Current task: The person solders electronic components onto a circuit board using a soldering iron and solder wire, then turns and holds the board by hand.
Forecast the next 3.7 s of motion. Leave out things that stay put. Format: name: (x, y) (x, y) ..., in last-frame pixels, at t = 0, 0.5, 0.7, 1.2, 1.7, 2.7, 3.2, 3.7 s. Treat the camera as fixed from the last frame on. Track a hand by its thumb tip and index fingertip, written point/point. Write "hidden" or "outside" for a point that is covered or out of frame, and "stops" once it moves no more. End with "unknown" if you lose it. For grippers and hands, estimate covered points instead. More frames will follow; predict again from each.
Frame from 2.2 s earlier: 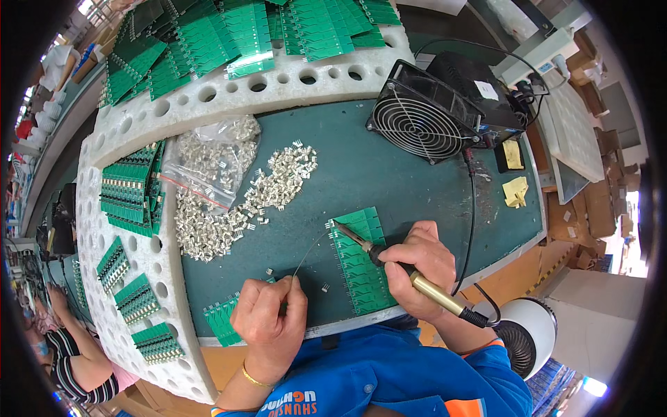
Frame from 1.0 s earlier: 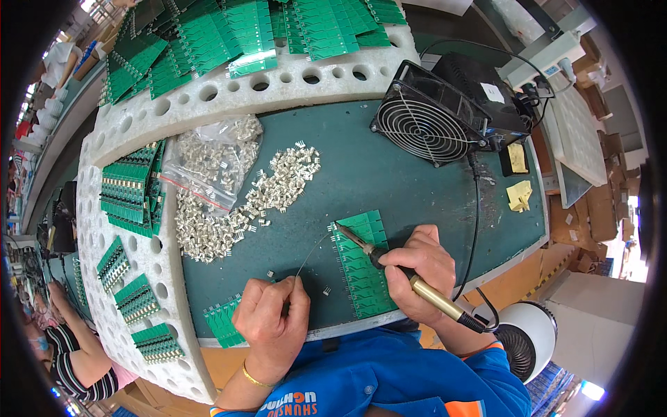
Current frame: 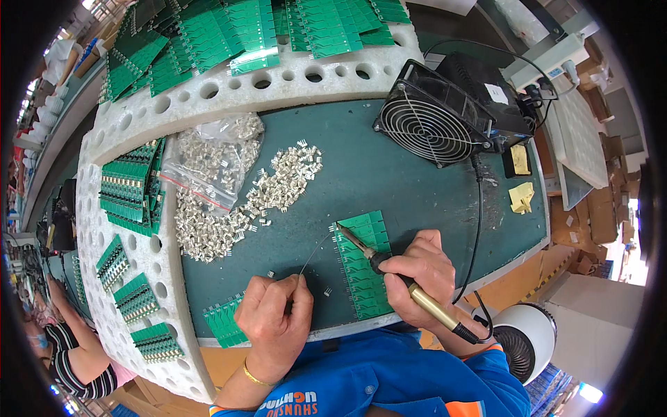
soldering iron with gold handle: (405, 279) (399, 291) (394, 295) (402, 288) (403, 288) (401, 292) (400, 294) (408, 296)
right hand: (386, 271)/(387, 265) (378, 287)/(383, 274) (371, 293)/(380, 277) (379, 285)/(385, 269) (381, 285)/(386, 269) (380, 291)/(386, 276) (375, 294)/(384, 278) (385, 295)/(391, 279)

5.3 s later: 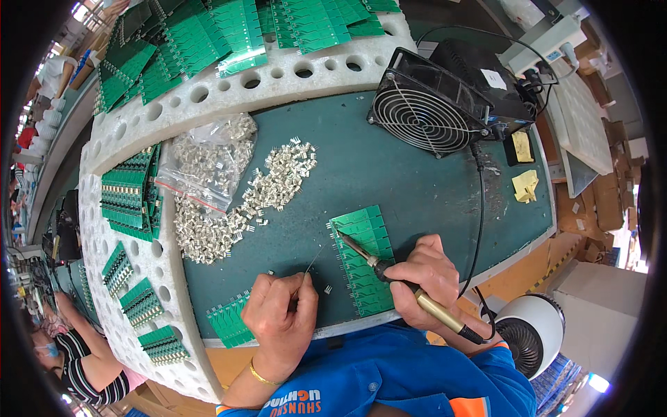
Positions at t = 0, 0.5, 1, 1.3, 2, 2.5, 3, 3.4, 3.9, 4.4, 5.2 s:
soldering iron with gold handle: hidden (411, 289) (406, 296) (405, 298) (412, 300) (412, 297) (413, 297) (411, 300) (409, 303) (410, 305) (418, 294)
thin solder wire: (312, 263) (314, 264) (316, 263) (317, 262) (315, 264) (319, 266) stops

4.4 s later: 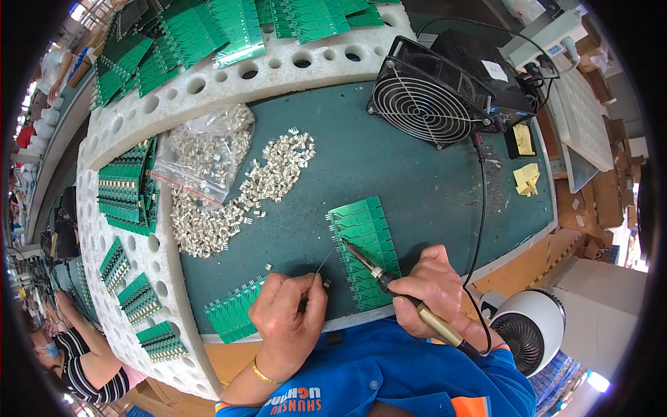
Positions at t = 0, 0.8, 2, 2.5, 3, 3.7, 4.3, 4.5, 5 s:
soldering iron with gold handle: (412, 299) (420, 287) (429, 286) (433, 282) (433, 276) (432, 292) (429, 296) (429, 290) (432, 283)
thin solder wire: (323, 263) (322, 258) (309, 267) (310, 277) (305, 279) (315, 273) (320, 273) (316, 274) (311, 273)
left hand: (313, 278)/(312, 284) (311, 275)/(309, 281) (297, 284)/(295, 294) (299, 291)/(294, 297) (295, 294)/(288, 299) (306, 290)/(300, 301) (309, 289)/(304, 298) (305, 290)/(302, 298) (301, 290)/(294, 300)
right hand: (393, 293)/(394, 285) (397, 284)/(399, 275) (407, 282)/(410, 272) (418, 292)/(417, 270) (421, 290)/(416, 264) (413, 303)/(417, 278) (418, 304)/(412, 281) (422, 300)/(416, 277) (426, 298)/(421, 273)

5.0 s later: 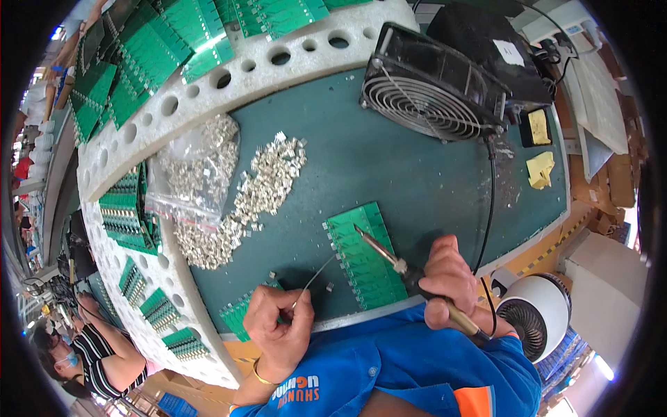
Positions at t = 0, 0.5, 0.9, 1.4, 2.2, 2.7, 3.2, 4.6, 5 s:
soldering iron with gold handle: (430, 293) (424, 310) (422, 304) (421, 304) (421, 303) (418, 304) stops
thin solder wire: (315, 276) (319, 274) (323, 273) (326, 273) (327, 271) stops
left hand: (306, 293)/(300, 304) (312, 289)/(308, 300) (317, 286)/(315, 294) (319, 286)/(316, 295) (319, 285)/(316, 295) (320, 285)/(317, 294) (323, 286)/(320, 293) (323, 284)/(322, 292) (324, 280)/(321, 288)
right hand: (424, 308)/(421, 282) (409, 317)/(412, 296) (406, 299)/(408, 292) (404, 296)/(405, 292) (402, 298)/(404, 291) (400, 296)/(401, 294) (398, 306)/(400, 294) (392, 323)/(397, 296) (394, 312)/(398, 295)

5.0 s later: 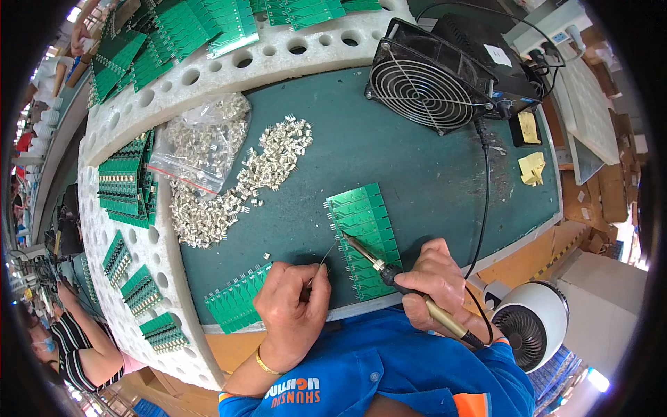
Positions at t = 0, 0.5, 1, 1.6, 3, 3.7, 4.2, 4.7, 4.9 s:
soldering iron with gold handle: (416, 292) (414, 296) (408, 306) (409, 306) (418, 298) (420, 299) (419, 297) (418, 302) (416, 309)
right hand: (393, 299)/(398, 279) (394, 302)/(398, 283) (380, 322)/(393, 291) (384, 321)/(394, 293) (399, 298)/(403, 288) (400, 298)/(404, 289) (398, 299)/(403, 288) (398, 306)/(403, 292) (392, 314)/(399, 295)

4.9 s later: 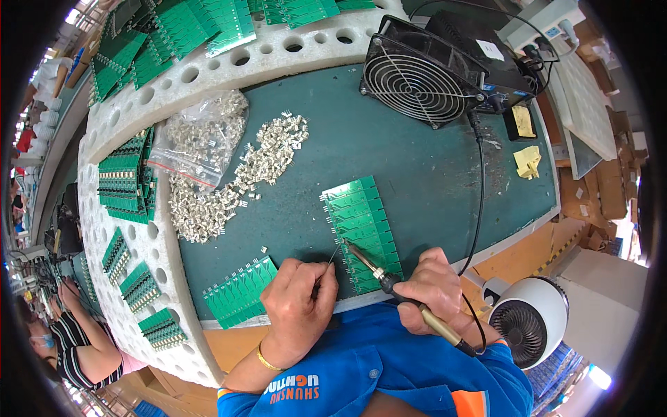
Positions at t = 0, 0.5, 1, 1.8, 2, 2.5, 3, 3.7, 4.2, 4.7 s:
thin solder wire: (333, 255) (335, 257) (335, 257) (324, 260) (322, 268) (328, 272) (325, 263) stops
left hand: (328, 267)/(326, 271) (329, 270)/(326, 272) (331, 268)/(327, 271) (318, 273)/(315, 276) (315, 278)/(310, 278) (322, 287)/(316, 292) (314, 280)/(311, 287) (319, 279)/(316, 287) stops
right hand: (390, 307)/(396, 287) (386, 314)/(395, 291) (388, 314)/(395, 292) (398, 315)/(403, 289) (404, 321)/(407, 284) (403, 312)/(410, 285) (399, 298)/(402, 278) (396, 299)/(399, 279) (402, 298)/(405, 279) (410, 306)/(410, 283)

